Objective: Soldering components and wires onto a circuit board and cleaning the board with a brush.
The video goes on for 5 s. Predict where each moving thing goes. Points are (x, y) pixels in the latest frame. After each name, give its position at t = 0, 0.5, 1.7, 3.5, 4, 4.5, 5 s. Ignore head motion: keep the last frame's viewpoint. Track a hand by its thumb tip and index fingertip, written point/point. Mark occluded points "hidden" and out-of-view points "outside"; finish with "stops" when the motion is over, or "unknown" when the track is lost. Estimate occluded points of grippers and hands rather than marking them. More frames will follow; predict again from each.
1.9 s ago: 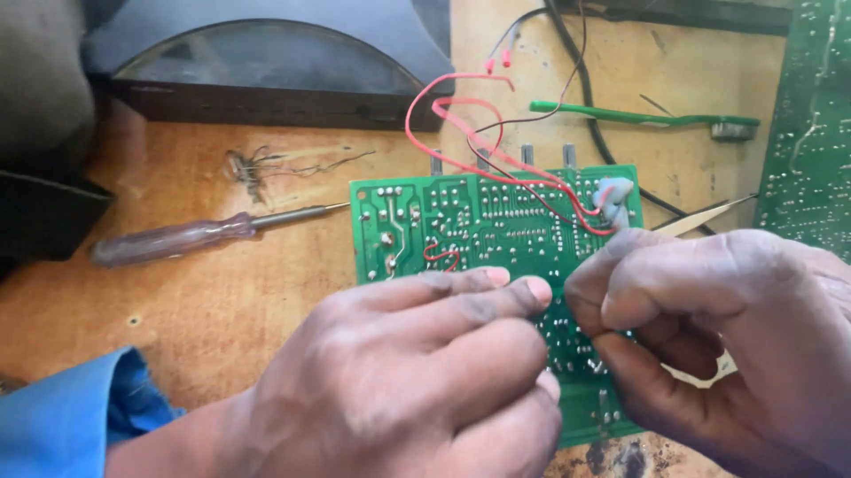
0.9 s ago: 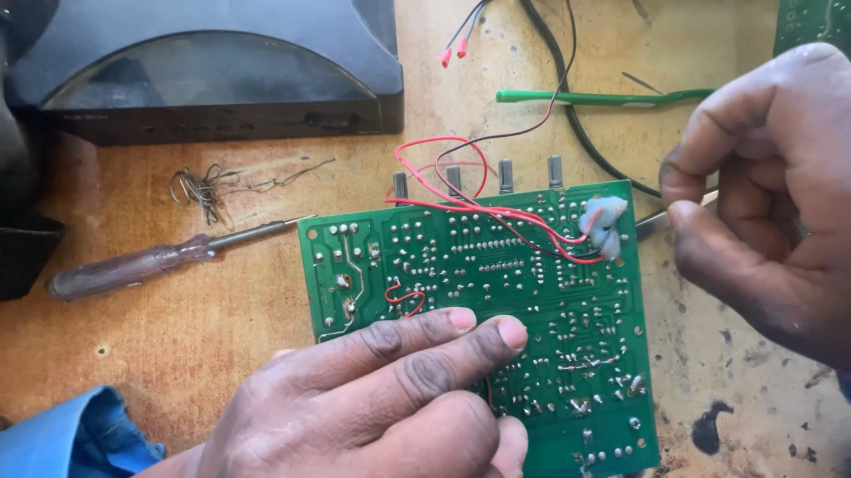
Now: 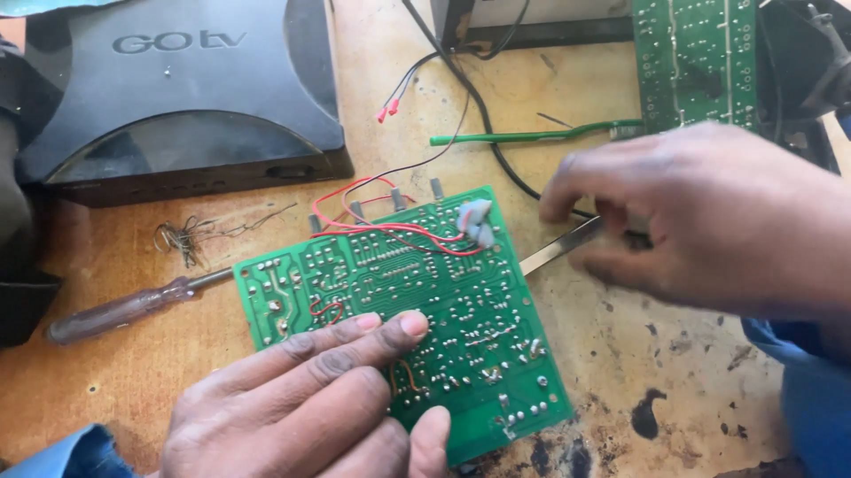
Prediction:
green circuit board with red wires: (404, 348) (407, 356) (375, 342) (358, 321) (372, 328) (364, 334) (353, 342)
metal tweezers: (572, 240) (626, 123) (608, 284) hidden hidden hidden (427, 310)
left hand: (438, 399)/(376, 468) (443, 426)/(394, 467) (396, 392)/(393, 442) (373, 344)/(391, 330) (400, 352)/(399, 351) (412, 357)/(396, 365) (412, 348)/(383, 359)
right hand: (590, 263)/(559, 222) (604, 136)/(617, 109) (601, 283)/(566, 295) unknown

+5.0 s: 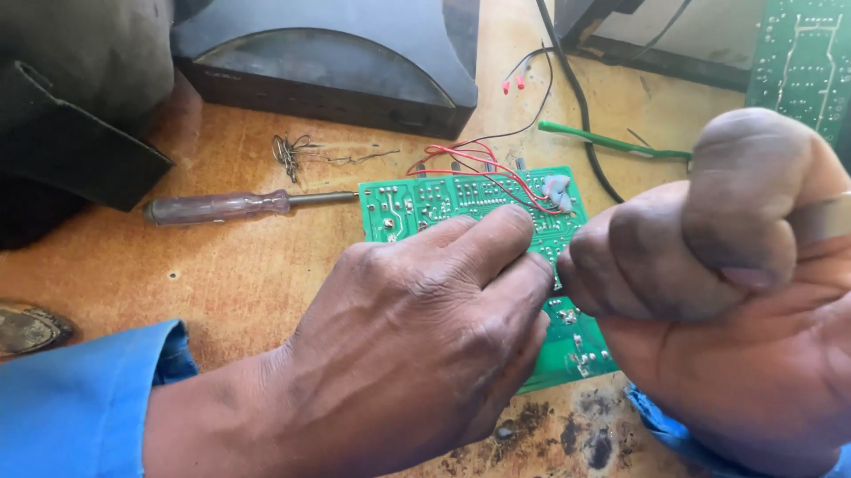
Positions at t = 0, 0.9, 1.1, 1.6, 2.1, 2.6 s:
green circuit board with red wires: (481, 285) (504, 284) (497, 286) (516, 288) (534, 289) (539, 285)
metal tweezers: (814, 222) (676, 200) (664, 198) hidden hidden hidden
left hand: (547, 301)/(506, 307) (552, 313)/(516, 343) (559, 296)/(525, 346) (566, 295)/(541, 347) (574, 291)/(584, 321) (578, 290)/(591, 309)
right hand: (767, 219)/(734, 269) (747, 95)/(761, 143) (626, 134)/(626, 149) (631, 148)/(615, 169) (614, 186)/(615, 167) (603, 239)/(625, 270)

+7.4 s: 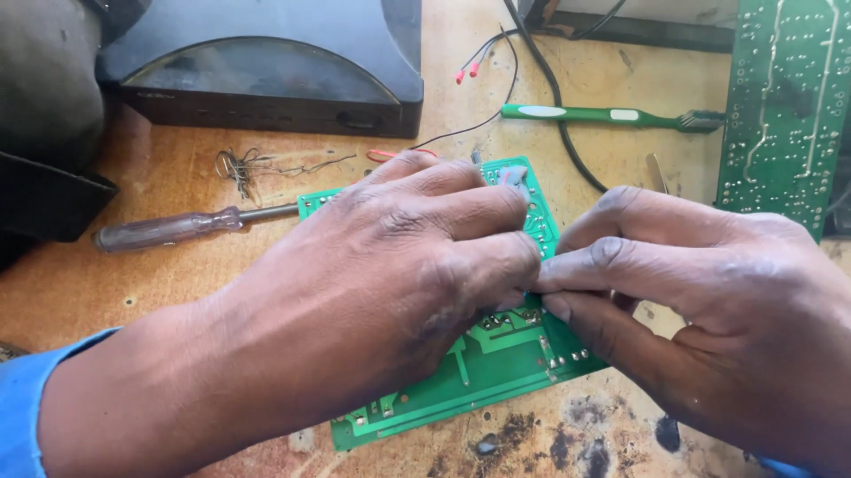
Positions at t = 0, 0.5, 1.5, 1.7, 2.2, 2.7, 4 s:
short blue wire: hidden (512, 290) (533, 251) (530, 250) (522, 249) (520, 256) hidden
left hand: (506, 286)/(488, 302) (496, 264)/(485, 277) (506, 254)/(489, 275) (501, 258)/(481, 280) (484, 261)/(470, 280) (506, 265)/(483, 291) (495, 443)/(511, 176)
right hand: (547, 296)/(533, 292) (529, 296)/(544, 296) (564, 262)/(549, 259) (550, 276)/(546, 259) (542, 268)/(541, 252) (529, 265)/(540, 265) (545, 264)/(554, 262)

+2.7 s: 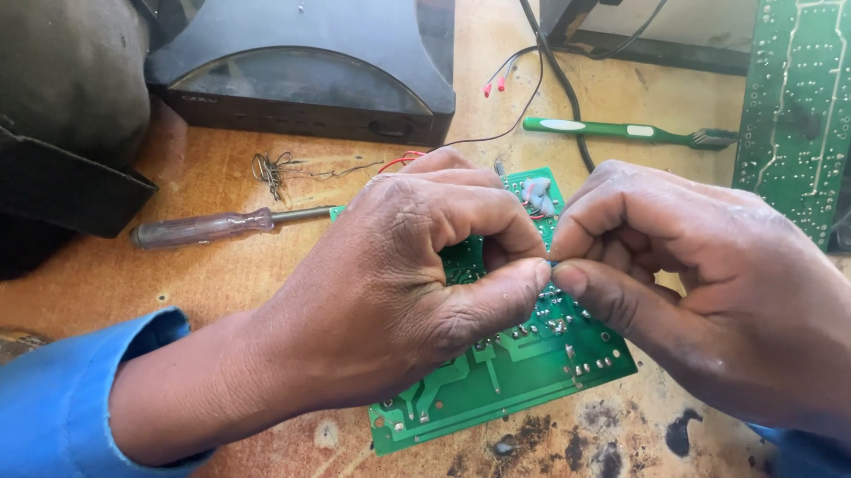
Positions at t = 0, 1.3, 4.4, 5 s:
green circuit board with red wires: (476, 303) (486, 290) (468, 232) (477, 229)
left hand: (544, 272)/(519, 296) (521, 443)/(544, 187) (511, 359)/(529, 270) (530, 363)/(546, 262)
right hand: (557, 272)/(566, 273) (575, 272)/(581, 271) unknown

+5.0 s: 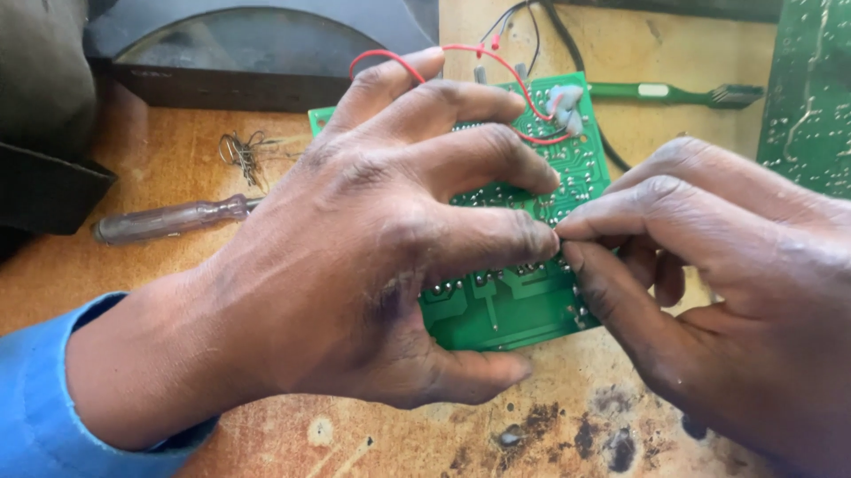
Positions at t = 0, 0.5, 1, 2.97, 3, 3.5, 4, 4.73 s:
green circuit board with red wires: (465, 223) (470, 237) (476, 242) stops
left hand: (531, 375)/(547, 261) (536, 390)/(558, 276) (530, 397)/(559, 284) (523, 396)/(554, 274) (524, 396)/(553, 274) (528, 395)/(554, 279) (522, 395)/(557, 276) (524, 397)/(574, 278)

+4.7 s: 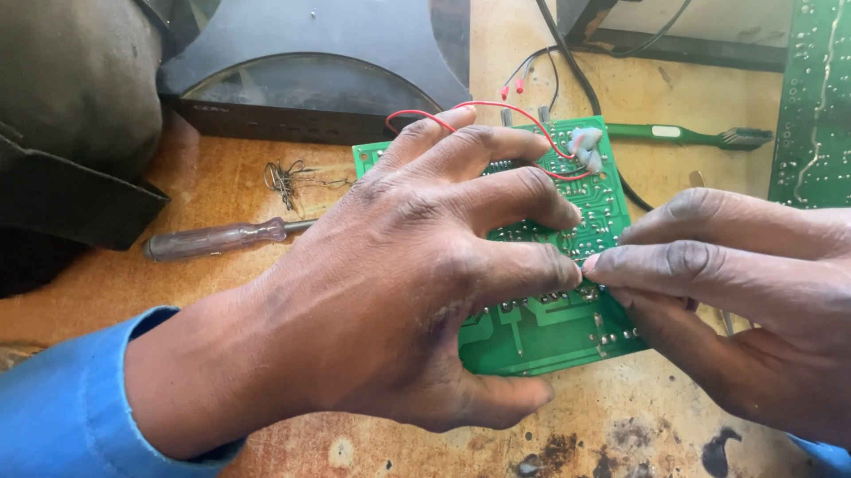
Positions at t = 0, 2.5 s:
left hand: (542, 403)/(591, 288) (551, 389)/(549, 250)

